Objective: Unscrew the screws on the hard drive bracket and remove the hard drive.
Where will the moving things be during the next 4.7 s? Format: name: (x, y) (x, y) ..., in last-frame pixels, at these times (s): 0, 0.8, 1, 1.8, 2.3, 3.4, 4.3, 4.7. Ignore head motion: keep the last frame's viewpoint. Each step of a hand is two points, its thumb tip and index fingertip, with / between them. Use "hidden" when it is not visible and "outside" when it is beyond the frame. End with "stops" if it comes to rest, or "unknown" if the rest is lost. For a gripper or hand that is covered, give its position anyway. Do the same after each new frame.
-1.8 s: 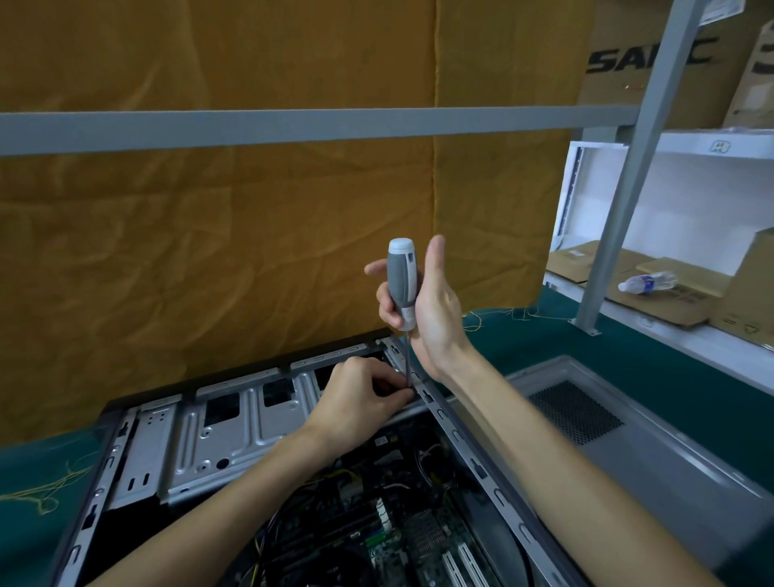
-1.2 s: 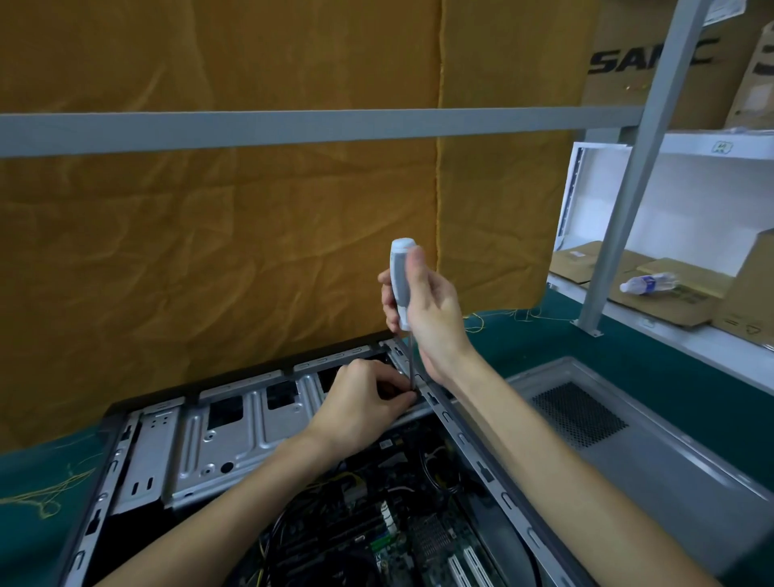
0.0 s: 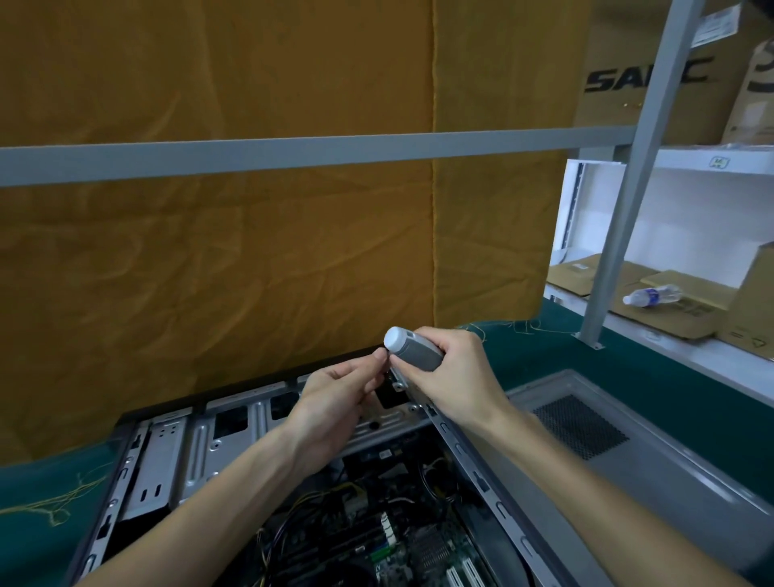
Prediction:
grey and white screwdriver: (417, 355) (495, 382) (492, 380) (483, 381) (481, 378) (507, 413) (513, 439) (513, 439)
left hand: (390, 352)/(400, 369) (387, 385)/(387, 360) (384, 387)/(384, 358) (383, 387)/(385, 361) (382, 387)/(384, 365) (381, 389)/(384, 370) (389, 469)/(396, 391) (391, 458)/(396, 392)
right hand: (390, 354)/(402, 367) (494, 395)/(495, 396) (486, 398)/(492, 399) (482, 395)/(491, 398) (477, 400)/(488, 398) (508, 428)/(514, 424) (395, 466)/(406, 486) (420, 445)/(400, 457)

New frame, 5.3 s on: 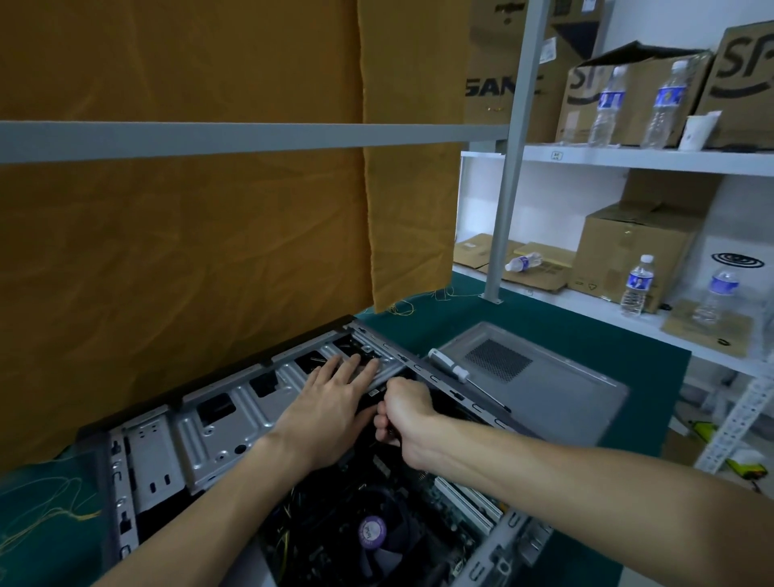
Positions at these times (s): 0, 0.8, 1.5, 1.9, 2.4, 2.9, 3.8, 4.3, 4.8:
hard drive: hidden hidden hidden hidden (379, 401) (380, 403) (467, 376) (493, 334) (492, 346)
left hand: (377, 401)/(377, 349) (379, 402)/(378, 350) (377, 401)/(376, 350) (378, 402)/(377, 351) (379, 402)/(377, 350) (364, 451)/(368, 359) (412, 396)/(451, 315) (416, 354)/(403, 339) (421, 356)/(407, 337)
right hand: (395, 393)/(375, 389) (400, 388)/(386, 392) (396, 389)/(381, 388) (394, 398)/(385, 402) (381, 399)/(376, 406) (375, 410)/(378, 399) unknown

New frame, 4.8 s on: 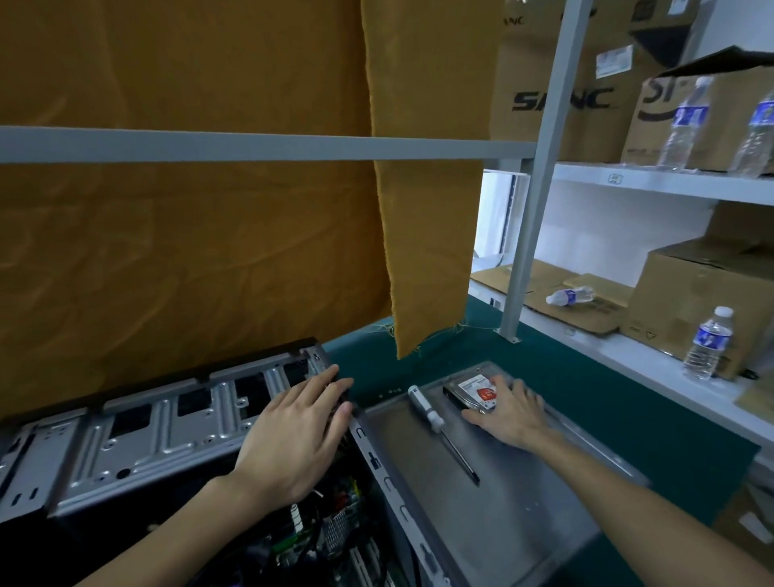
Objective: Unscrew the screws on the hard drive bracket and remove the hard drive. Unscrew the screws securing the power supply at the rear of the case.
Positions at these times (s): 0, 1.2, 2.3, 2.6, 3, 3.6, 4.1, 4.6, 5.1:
grey and white screwdriver: (435, 421) (418, 401) outside hidden hidden hidden hidden hidden hidden
hard drive: (481, 395) (498, 391) stops
left hand: (347, 402)/(353, 375) (350, 403)/(353, 374) outside outside outside unknown
right hand: (461, 410)/(490, 380) (416, 409)/(430, 399) outside unknown

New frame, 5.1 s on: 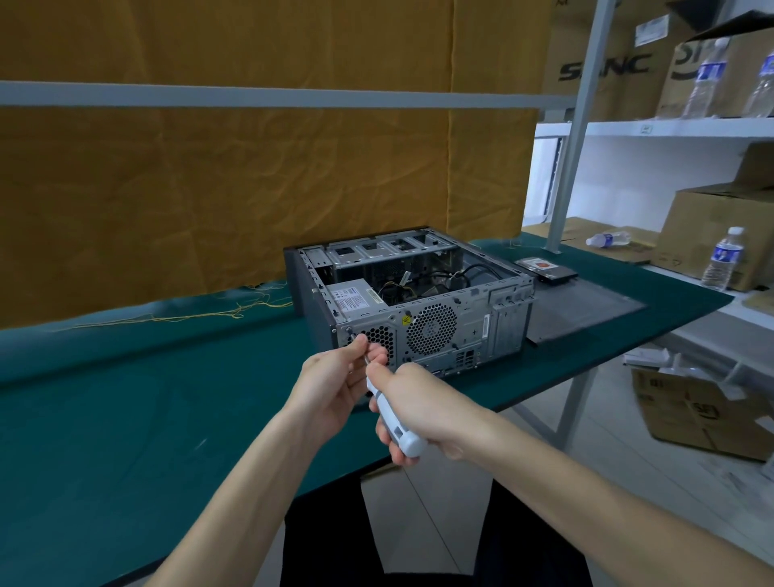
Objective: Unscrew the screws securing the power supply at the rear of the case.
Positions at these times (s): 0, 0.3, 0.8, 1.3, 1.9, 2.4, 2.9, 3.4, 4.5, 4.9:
grey and white screwdriver: (386, 408) (384, 413) (405, 375) (451, 296) (443, 280) (387, 374) (386, 372) (386, 374) (379, 364) (380, 371)
open computer case: (406, 307) (406, 307) (406, 307) (404, 309) (397, 293) stops
left hand: (369, 339)/(380, 349) (364, 337)/(379, 346) (321, 309)/(330, 302) (337, 302)/(356, 307) (337, 288)/(356, 295) (357, 310)/(368, 321) (366, 309)/(376, 326) (369, 310)/(379, 329) (369, 320)/(380, 325) (368, 320)/(378, 327)
right hand: (369, 362)/(376, 406) (369, 364)/(377, 409) (383, 362)/(392, 395) (424, 300)/(455, 317) (414, 285)/(447, 298) (374, 352)/(371, 377) (373, 352)/(368, 376) (373, 352)/(367, 374) (357, 365)/(369, 380) (362, 357)/(372, 368)

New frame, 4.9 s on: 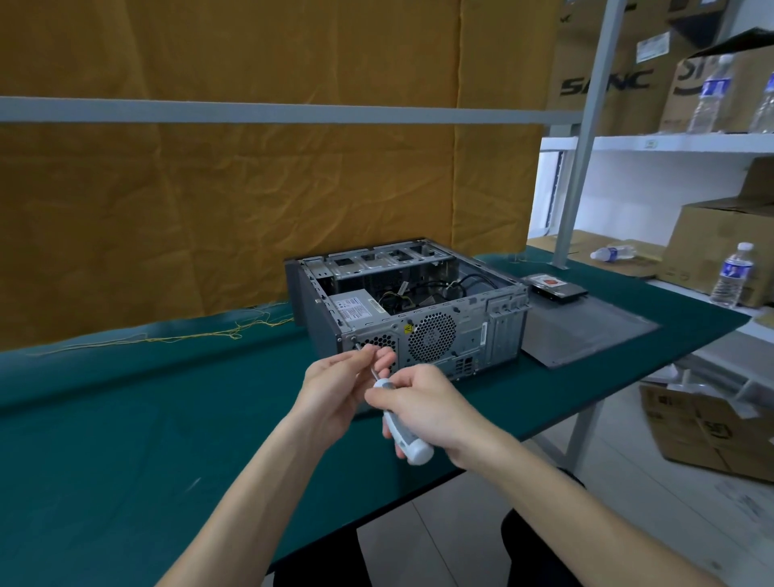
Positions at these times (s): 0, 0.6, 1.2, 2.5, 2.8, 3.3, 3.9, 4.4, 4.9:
grey and white screwdriver: (391, 409) (399, 393) (392, 401) (388, 404) (394, 399) (397, 400) (416, 432) (424, 441) (409, 440)
left hand: (376, 349)/(386, 355) (371, 354)/(390, 353) (379, 352)/(388, 360) (365, 335)/(375, 341) (364, 331)/(375, 342) (366, 333)/(371, 346) (350, 381)/(355, 381) (341, 427)/(348, 424) (323, 419)/(337, 412)
right hand: (371, 393)/(382, 405) (383, 375)/(369, 406) (371, 399)/(375, 406) (381, 380)/(369, 406) (379, 380)/(378, 396) (375, 399)/(380, 405) (401, 437)/(407, 445) (411, 444)/(414, 455) (396, 443)/(397, 454)

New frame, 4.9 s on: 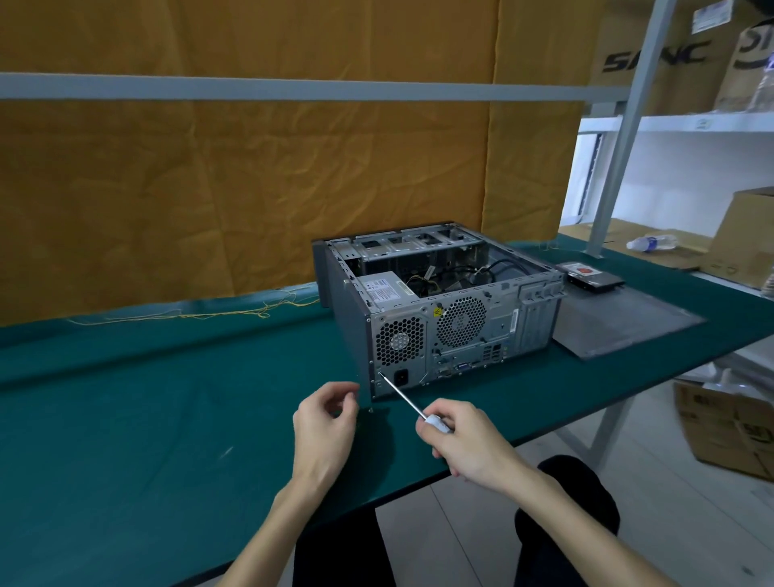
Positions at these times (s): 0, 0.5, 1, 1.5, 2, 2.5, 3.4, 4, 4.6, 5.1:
grey and white screwdriver: (435, 422) (431, 432) (426, 432) (416, 441) (406, 446) (418, 445) (420, 437) (415, 443) (414, 453) (412, 451)
left hand: (349, 398)/(363, 392) (402, 397)/(403, 406) (398, 400)/(400, 408) (398, 394)/(404, 406) (392, 399)/(405, 399) (399, 399)/(412, 404) (396, 402)/(408, 402) (401, 399)/(409, 407) (395, 399)/(410, 412) (399, 402)/(407, 414)
right hand: (422, 424)/(423, 435) (419, 430)/(423, 452) (417, 432)/(417, 451) (399, 417)/(389, 432) (385, 418)/(387, 438) (409, 427)/(397, 454) (411, 425)/(400, 449) (401, 435)/(408, 456) (403, 433)/(397, 461) (400, 448)/(406, 460)

